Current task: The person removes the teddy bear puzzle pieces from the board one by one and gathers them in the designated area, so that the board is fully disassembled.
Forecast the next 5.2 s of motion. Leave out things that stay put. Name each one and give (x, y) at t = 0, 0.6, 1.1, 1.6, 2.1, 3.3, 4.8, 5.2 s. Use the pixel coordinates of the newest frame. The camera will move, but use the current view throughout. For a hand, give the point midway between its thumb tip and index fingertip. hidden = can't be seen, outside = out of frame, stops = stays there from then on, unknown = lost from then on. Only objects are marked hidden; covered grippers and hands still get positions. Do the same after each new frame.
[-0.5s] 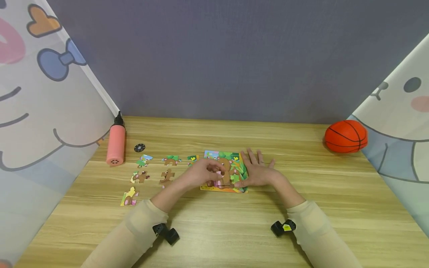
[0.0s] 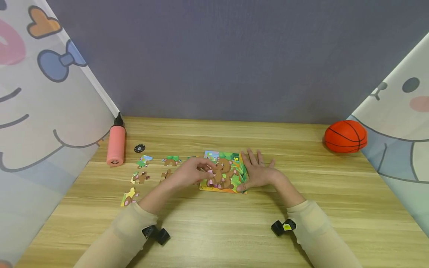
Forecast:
brown and pink bear belly puzzle piece: (216, 179) (203, 179) (193, 180) (183, 181) (175, 184) (163, 198) (159, 199) (159, 199)
left hand: (214, 175) (198, 178) (188, 180) (176, 181) (168, 182) (158, 196) (173, 186) (181, 184)

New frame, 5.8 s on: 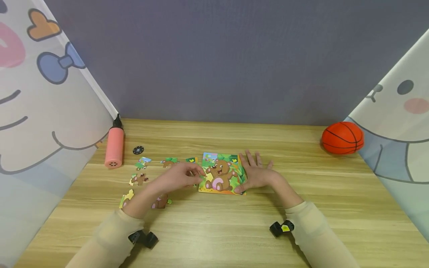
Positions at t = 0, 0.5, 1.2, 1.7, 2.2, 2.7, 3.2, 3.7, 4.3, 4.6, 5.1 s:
green leafy corner puzzle piece: (235, 187) (235, 187) (236, 186) (237, 185) (237, 185) (237, 184) (237, 184) (233, 179) (216, 179) (208, 182) (194, 188)
left hand: (201, 182) (216, 183) (233, 184) (234, 186) (234, 185) (235, 181) (235, 180) (230, 174) (211, 174) (203, 176) (190, 182)

